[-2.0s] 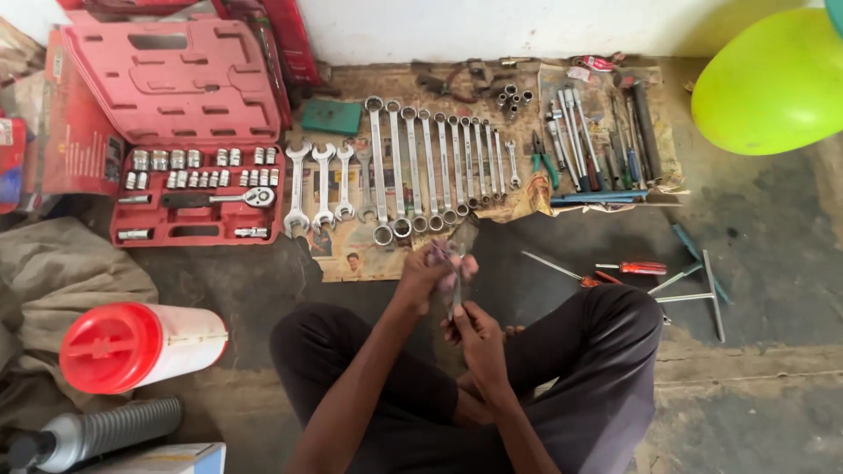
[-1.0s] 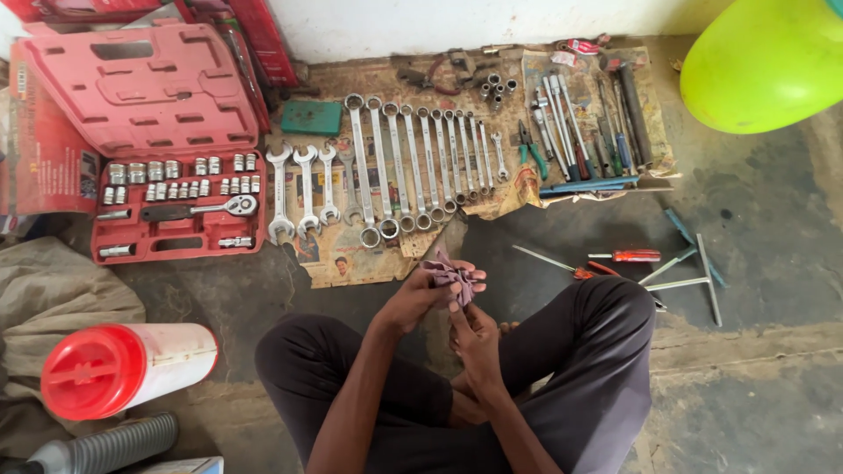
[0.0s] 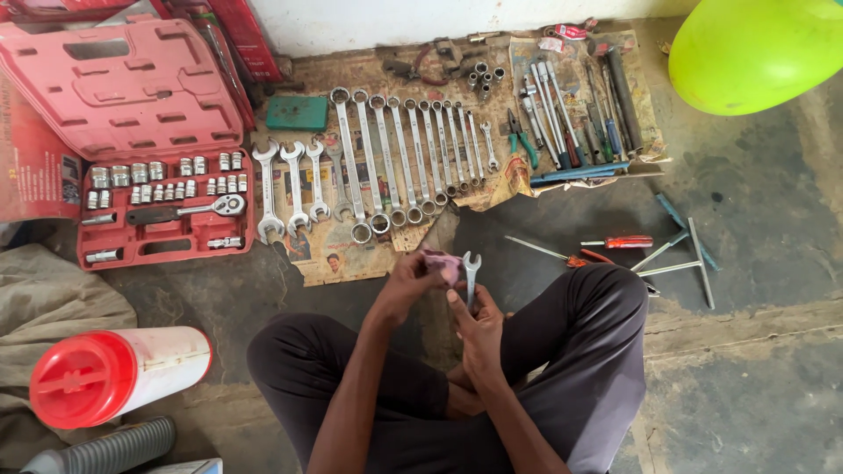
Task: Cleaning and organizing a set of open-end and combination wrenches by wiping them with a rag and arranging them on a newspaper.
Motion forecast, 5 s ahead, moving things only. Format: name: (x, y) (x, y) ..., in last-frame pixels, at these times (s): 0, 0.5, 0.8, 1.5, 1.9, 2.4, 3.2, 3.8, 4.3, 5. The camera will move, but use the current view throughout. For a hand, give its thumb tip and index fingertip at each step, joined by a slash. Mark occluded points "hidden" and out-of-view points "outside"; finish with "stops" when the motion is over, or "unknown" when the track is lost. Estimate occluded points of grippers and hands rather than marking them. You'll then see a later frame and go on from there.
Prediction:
pink cleaning rag: (445, 267) (439, 276) (440, 253) (444, 269) (447, 267) (449, 270) (437, 261) (440, 270) (438, 267) (419, 257)
small grey open-end wrench: (470, 283) (469, 284) (460, 285) (460, 282) (467, 283) (466, 293) (458, 286) (458, 296) (460, 285) (442, 273)
left hand: (445, 270)/(448, 262) (435, 267)/(433, 255) (449, 271)/(442, 277) (441, 258)/(462, 265) (454, 272)/(459, 257) (442, 260)/(452, 264) (439, 263)/(447, 255) (438, 270)/(445, 262) (448, 270)/(451, 257) (421, 251)/(430, 251)
right hand: (453, 294)/(454, 289) (457, 299)/(456, 296) (450, 302)/(448, 299) (468, 295)/(460, 285) (474, 289)/(463, 287) (467, 294)/(457, 306) (473, 293)/(461, 297) (474, 297)/(460, 305) (464, 299)/(445, 304) (463, 296)/(453, 293)

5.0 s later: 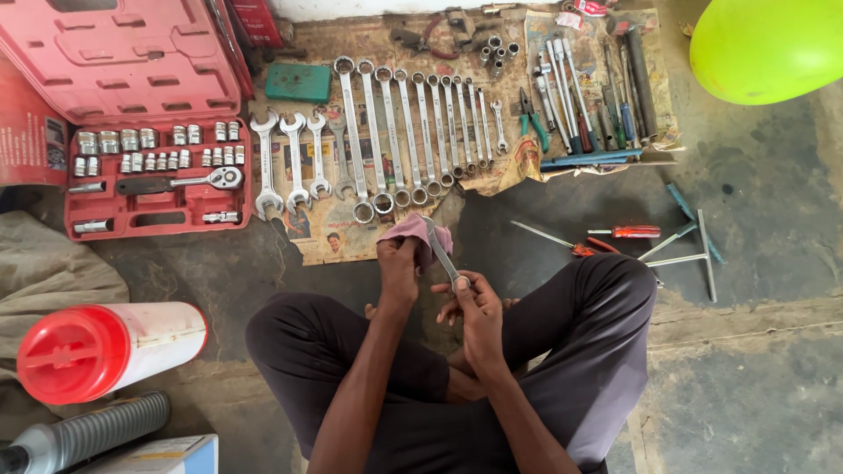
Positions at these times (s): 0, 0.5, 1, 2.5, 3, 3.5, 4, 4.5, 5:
pink cleaning rag: (419, 237) (425, 235) (447, 242) (478, 285) (443, 240) (434, 241) (434, 240) (446, 239) (406, 232)
small grey open-end wrench: (443, 254) (450, 260) (467, 249) (500, 263) (489, 258) (482, 256) (475, 260) (472, 247) (433, 258)
left hand: (422, 230)/(430, 231) (442, 242)/(440, 225) (458, 249)/(466, 232) (489, 292)/(496, 282) (465, 258)/(465, 242) (438, 228)/(443, 225) (447, 240)/(450, 238) (463, 249)/(472, 239) (421, 224)/(431, 225)
right hand: (464, 279)/(452, 275) (473, 278)/(454, 288) (472, 281)/(456, 289) (522, 261)/(518, 245) (518, 262)/(515, 251) (514, 267)/(509, 254) (501, 271)/(497, 256) (490, 272)/(476, 269) (447, 289)/(434, 290)

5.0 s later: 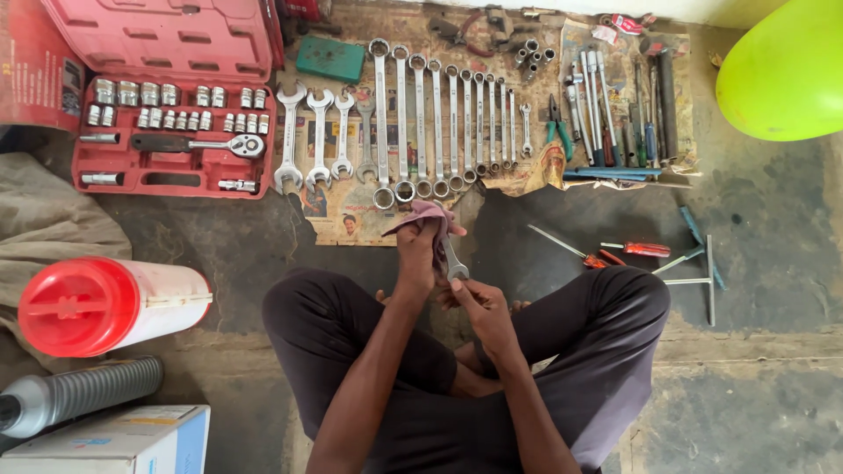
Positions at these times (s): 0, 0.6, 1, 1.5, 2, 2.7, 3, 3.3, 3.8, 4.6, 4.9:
pink cleaning rag: (424, 221) (398, 204) (318, 207) (319, 205) (325, 207) (328, 209) (328, 210) (328, 210) (334, 207) (377, 180) (389, 168)
small grey open-end wrench: (449, 250) (422, 190) (365, 144) (361, 142) (359, 137) (368, 137) (367, 137) (366, 138) (351, 140) stops
left hand: (440, 214)/(450, 217) (412, 203)/(423, 212) (324, 195)/(330, 195) (325, 194)/(331, 197) (330, 198)/(337, 199) (332, 200)/(339, 201) (333, 202)/(339, 203) (333, 203)/(339, 203) (338, 202)/(344, 199) (395, 218)/(377, 208) (419, 227)/(383, 204)
right hand: (460, 282)/(444, 282) (425, 217)/(421, 215) (370, 163)/(370, 168) (365, 153)/(370, 156) (353, 152)/(372, 160) (364, 155)/(372, 161) (363, 148)/(372, 157) (362, 151)/(371, 158) (362, 158)/(378, 164) (391, 177)/(392, 165) (383, 191)/(378, 182)

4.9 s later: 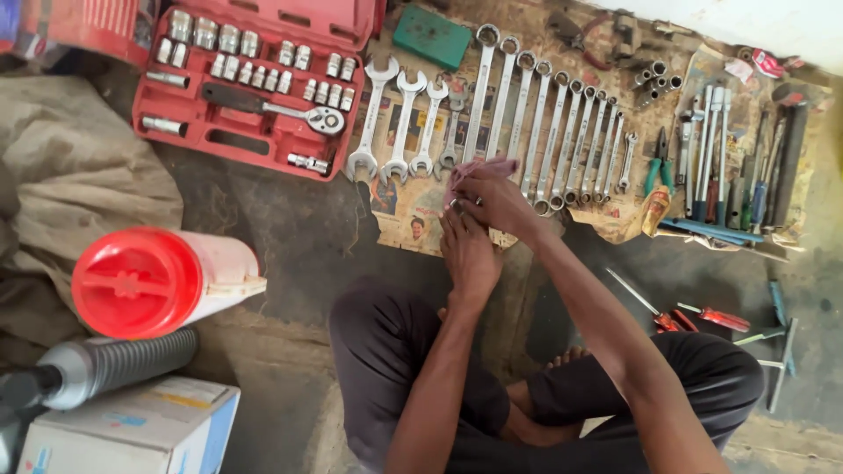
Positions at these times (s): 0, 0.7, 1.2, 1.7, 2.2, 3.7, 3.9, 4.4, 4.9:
pink cleaning rag: (479, 172) (454, 91) (467, 149) (463, 66) (468, 94) (453, 177) (476, 171) (472, 147) (482, 69)
left hand: (495, 243)/(462, 209) (500, 245)/(456, 211) (498, 242)/(459, 206) (500, 244)/(457, 211) (498, 242)/(454, 208) (494, 248)/(454, 210) (497, 254)/(477, 209) (487, 257)/(484, 216) (493, 263)/(483, 213)
right hand: (467, 197)/(463, 186) (468, 85)/(461, 81) (462, 164)/(457, 159) (475, 55)/(469, 59) (465, 93)/(457, 106) (476, 171)/(474, 170) (502, 167)/(497, 164) (474, 161)/(489, 130) (492, 83)/(491, 63)

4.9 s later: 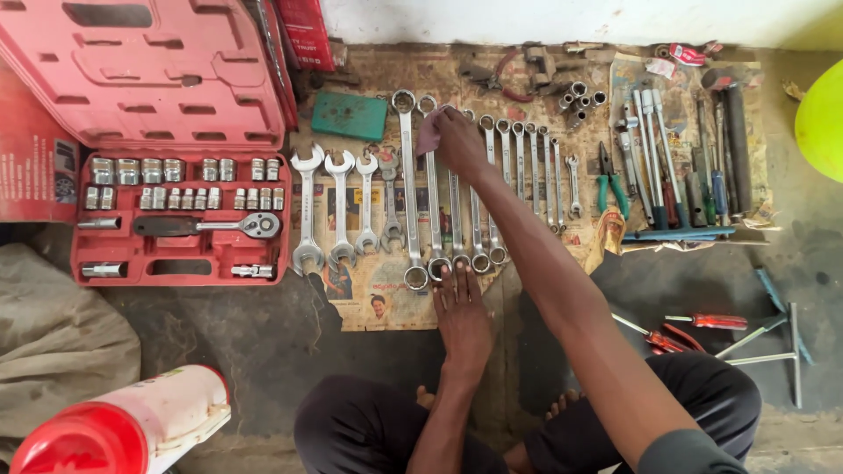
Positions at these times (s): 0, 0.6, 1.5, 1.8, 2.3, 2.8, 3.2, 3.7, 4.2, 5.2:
pink cleaning rag: (431, 130) (451, 246) (426, 141) (439, 143) (468, 176) (493, 209) (484, 175) (482, 156) (490, 236) (461, 204)
left hand: (490, 313)/(466, 267) (486, 306)/(466, 265) (495, 316)/(468, 267) (495, 316)/(467, 267) (495, 315)/(466, 267) (506, 310)/(483, 265) (526, 313)/(510, 265) (521, 313)/(502, 265) (515, 312)/(503, 265) (521, 305)/(480, 264)
right hand: (444, 141)/(438, 123) (471, 258)/(447, 244) (425, 128)/(421, 105) (440, 125)/(433, 117) (471, 166)/(462, 148) (507, 212)/(483, 190) (490, 156)/(482, 134) (488, 155)/(481, 126) (505, 249)/(486, 225) (472, 220)/(453, 198)

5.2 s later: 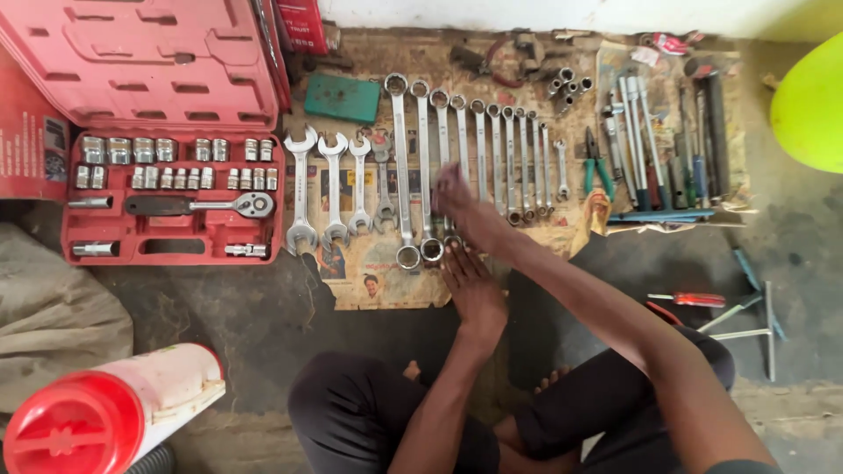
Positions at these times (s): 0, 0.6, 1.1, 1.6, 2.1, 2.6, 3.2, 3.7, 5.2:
pink cleaning rag: (447, 187) (425, 143) (446, 222) (546, 164) (494, 194) (494, 159) (495, 198) (480, 124) (510, 158)
left hand: (503, 288)/(465, 247) (501, 279)/(454, 246) (498, 280)/(453, 247) (529, 278)/(503, 244) (527, 279)/(513, 236) (522, 281)/(511, 235) (525, 286)/(511, 237) (531, 283)/(514, 236) (538, 280)/(525, 232)
right hand: (456, 202)/(439, 182) (427, 144)/(422, 138) (453, 223)/(443, 220) (562, 151)/(555, 138) (502, 203)/(491, 187) (494, 156)/(487, 156) (502, 198)/(493, 195) (487, 125)/(480, 116) (509, 157)/(509, 148)

